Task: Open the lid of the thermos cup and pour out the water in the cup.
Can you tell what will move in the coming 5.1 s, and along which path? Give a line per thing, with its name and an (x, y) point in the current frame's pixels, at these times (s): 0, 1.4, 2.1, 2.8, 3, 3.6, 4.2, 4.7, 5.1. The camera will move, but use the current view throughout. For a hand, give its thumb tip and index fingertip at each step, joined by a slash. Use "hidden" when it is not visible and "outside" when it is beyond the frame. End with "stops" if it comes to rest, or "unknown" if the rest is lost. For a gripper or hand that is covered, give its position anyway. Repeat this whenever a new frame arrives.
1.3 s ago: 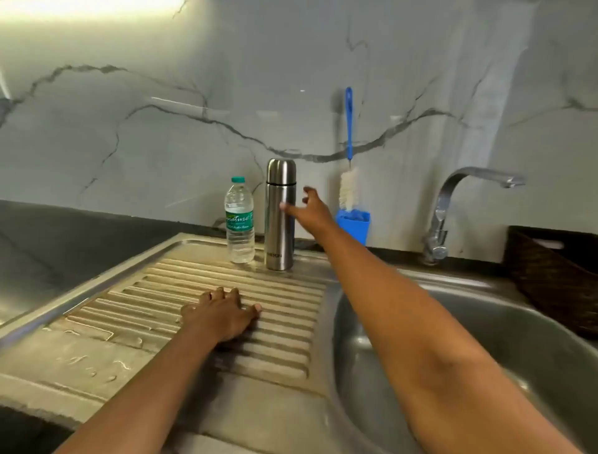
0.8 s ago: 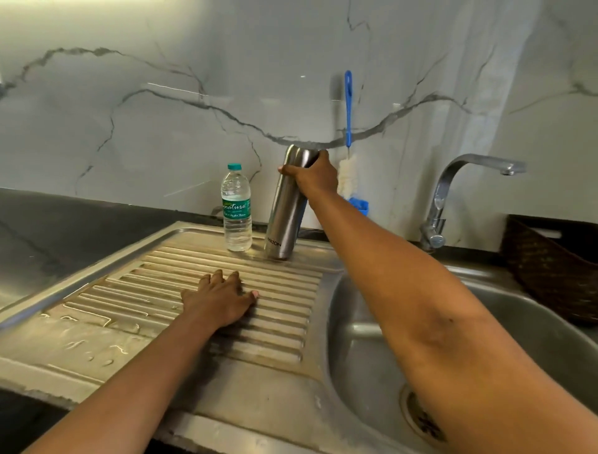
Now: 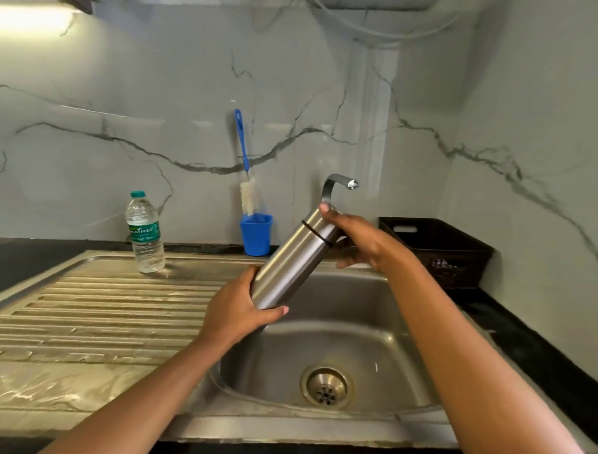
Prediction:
stainless steel thermos body: (288, 268) (285, 280) (279, 274) (219, 242) (158, 238) (91, 255) (237, 258) (277, 264) (274, 274)
steel thermos cup lid: (323, 224) (330, 244) (321, 238) (295, 227) (237, 255) (165, 302) stops
black thermos stopper: hidden hidden hidden (240, 167) (176, 161) (87, 174) (284, 206) (328, 208) (319, 210)
left hand: (289, 308)/(262, 272) (280, 321)/(261, 272) (276, 313)/(255, 269) (235, 275)/(206, 246) (178, 270)/(146, 243) (114, 277)/(84, 260) (238, 303)/(213, 256) (284, 312)/(260, 263) (271, 314)/(250, 267)
right hand: (319, 209)/(319, 228) (320, 201)/(328, 227) (308, 227)/(319, 230) (290, 236)/(300, 212) (235, 267)/(240, 237) (165, 314)/(168, 281) (289, 169)/(287, 203) (314, 197)/(322, 216) (295, 202)/(331, 225)

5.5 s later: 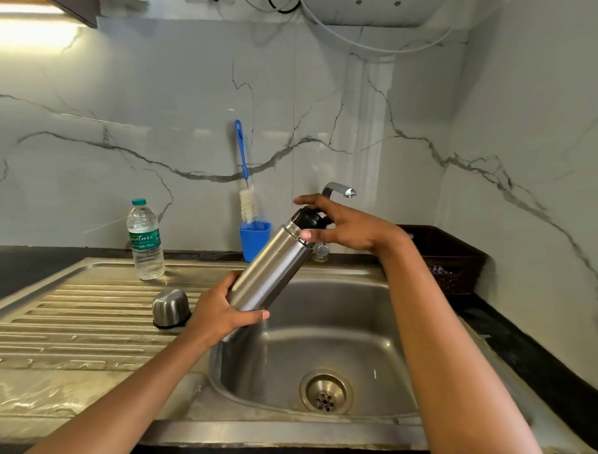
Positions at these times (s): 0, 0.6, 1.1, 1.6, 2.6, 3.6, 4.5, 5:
stainless steel thermos body: (266, 274) (274, 281) (273, 281) (268, 274) (143, 249) (116, 234) (305, 283) (321, 324)
black thermos stopper: (309, 220) (321, 233) (318, 231) (314, 219) (251, 269) (146, 330) stops
left hand: (272, 318)/(252, 279) (274, 324)/(257, 278) (272, 324)/(252, 277) (271, 319)/(250, 275) (164, 291)/(140, 260) (141, 274)/(112, 246) (277, 328)/(267, 296) (244, 333)/(232, 300)
right hand: (299, 226)/(294, 205) (309, 230)/(306, 212) (310, 236)/(306, 209) (315, 230)/(303, 210) (245, 275)/(251, 254) (221, 252)/(224, 246) (289, 256)/(313, 238) (292, 322)/(297, 275)

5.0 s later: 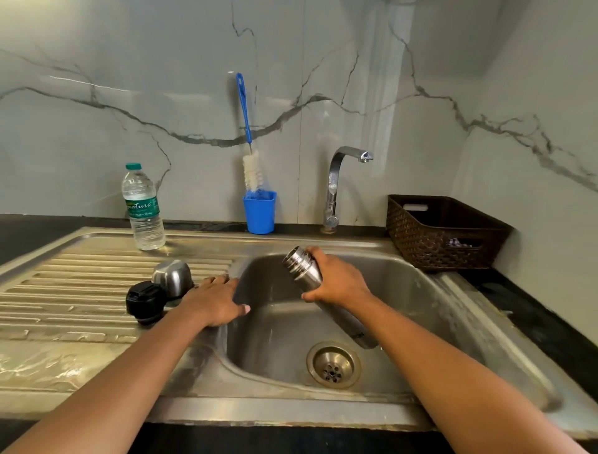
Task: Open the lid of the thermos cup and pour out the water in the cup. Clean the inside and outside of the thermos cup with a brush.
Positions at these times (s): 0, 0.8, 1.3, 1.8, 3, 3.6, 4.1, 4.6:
stainless steel thermos body: (332, 298) (339, 309) (343, 306) (343, 294) (343, 242) (339, 215) (341, 236) (311, 261)
left hand: (250, 306)/(237, 271) (238, 302)/(237, 271) (238, 302)/(237, 271) (238, 302)/(237, 271) (238, 302)/(237, 271) (238, 301)/(237, 270) (238, 301)/(236, 271) (292, 287)/(273, 251)
right hand: (300, 296)/(305, 246) (310, 321)/(291, 274) (318, 323)/(291, 281) (321, 312)/(289, 278) (331, 282)/(295, 253) (337, 256)/(292, 239) (329, 271)/(292, 246) (304, 234)/(339, 210)

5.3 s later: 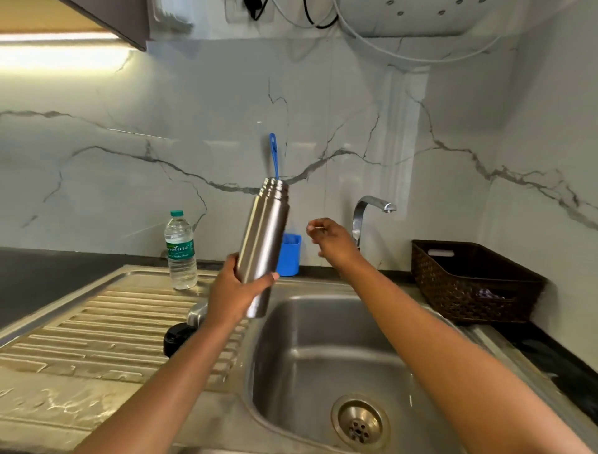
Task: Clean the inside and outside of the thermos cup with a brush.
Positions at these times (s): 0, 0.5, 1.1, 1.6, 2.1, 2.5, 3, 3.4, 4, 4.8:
stainless steel thermos body: (261, 248) (213, 214) (208, 219) (211, 224) (217, 228) (237, 229) (274, 273) (266, 271) (293, 275) (307, 286)
blue and white bottle brush: (277, 175) (276, 195) (300, 181) (305, 181) (325, 176) (380, 140) (421, 139) (388, 141) (350, 190) (356, 240)
left hand: (277, 277)/(251, 254) (220, 240)/(202, 214) (212, 245)/(197, 217) (218, 248)/(202, 223) (225, 249)/(206, 225) (249, 259)/(227, 231) (290, 312)/(256, 268) (281, 309)/(252, 270) (295, 323)/(278, 280) (314, 332)/(289, 281)
right hand: (310, 225)/(308, 225) (287, 194)/(270, 185) (303, 176)/(299, 175) (307, 173)/(304, 174) (332, 165)/(329, 168) (388, 137)/(384, 138) (438, 134)/(427, 136) (401, 137)/(391, 140) (355, 180)/(347, 185) (360, 235)/(361, 225)

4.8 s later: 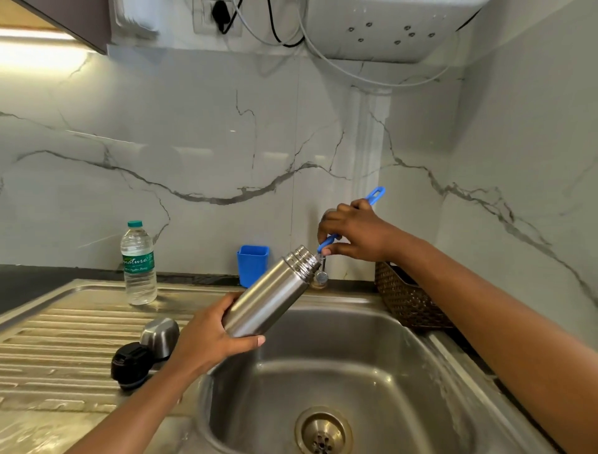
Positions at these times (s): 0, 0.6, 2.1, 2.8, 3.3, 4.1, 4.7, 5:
stainless steel thermos body: (266, 300) (272, 303) (273, 306) (271, 310) (271, 309) (269, 309) (272, 306) (271, 312)
blue and white bottle brush: (316, 253) (322, 253) (361, 231) (321, 263) (319, 264) (363, 233) (385, 220) (317, 265)
right hand: (319, 248)/(321, 238) (327, 243)/(326, 234) (364, 222)/(367, 214) (320, 258)/(324, 248) (318, 258)/(322, 249) (367, 224)/(369, 217) (388, 210)/(389, 205) (315, 260)/(318, 253)

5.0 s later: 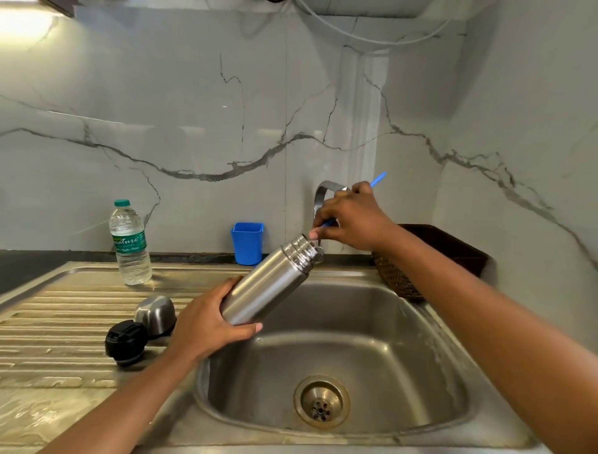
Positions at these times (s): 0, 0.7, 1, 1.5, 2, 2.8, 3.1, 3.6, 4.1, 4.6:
stainless steel thermos body: (264, 286) (255, 281) (251, 286) (257, 282) (253, 277) (251, 279) (262, 291) stops
blue and white bottle brush: (310, 238) (320, 252) (320, 268) (319, 253) (314, 243) (309, 240) (329, 270) (328, 266) (328, 265) (328, 261)
left hand: (266, 328)/(247, 274) (249, 318)/(233, 266) (245, 322)/(237, 272) (251, 321)/(238, 269) (250, 318)/(236, 262) (251, 322)/(238, 271) (253, 329)/(247, 268) (258, 335)/(252, 282) stops
right hand: (307, 232)/(311, 225) (327, 244)/(335, 247) (331, 256)/(337, 265) (329, 248)/(331, 248) (323, 240)/(331, 235) (329, 243)/(323, 228) (327, 255)/(340, 272) (335, 251)/(354, 265) (332, 251)/(343, 261) (335, 254)/(348, 257)

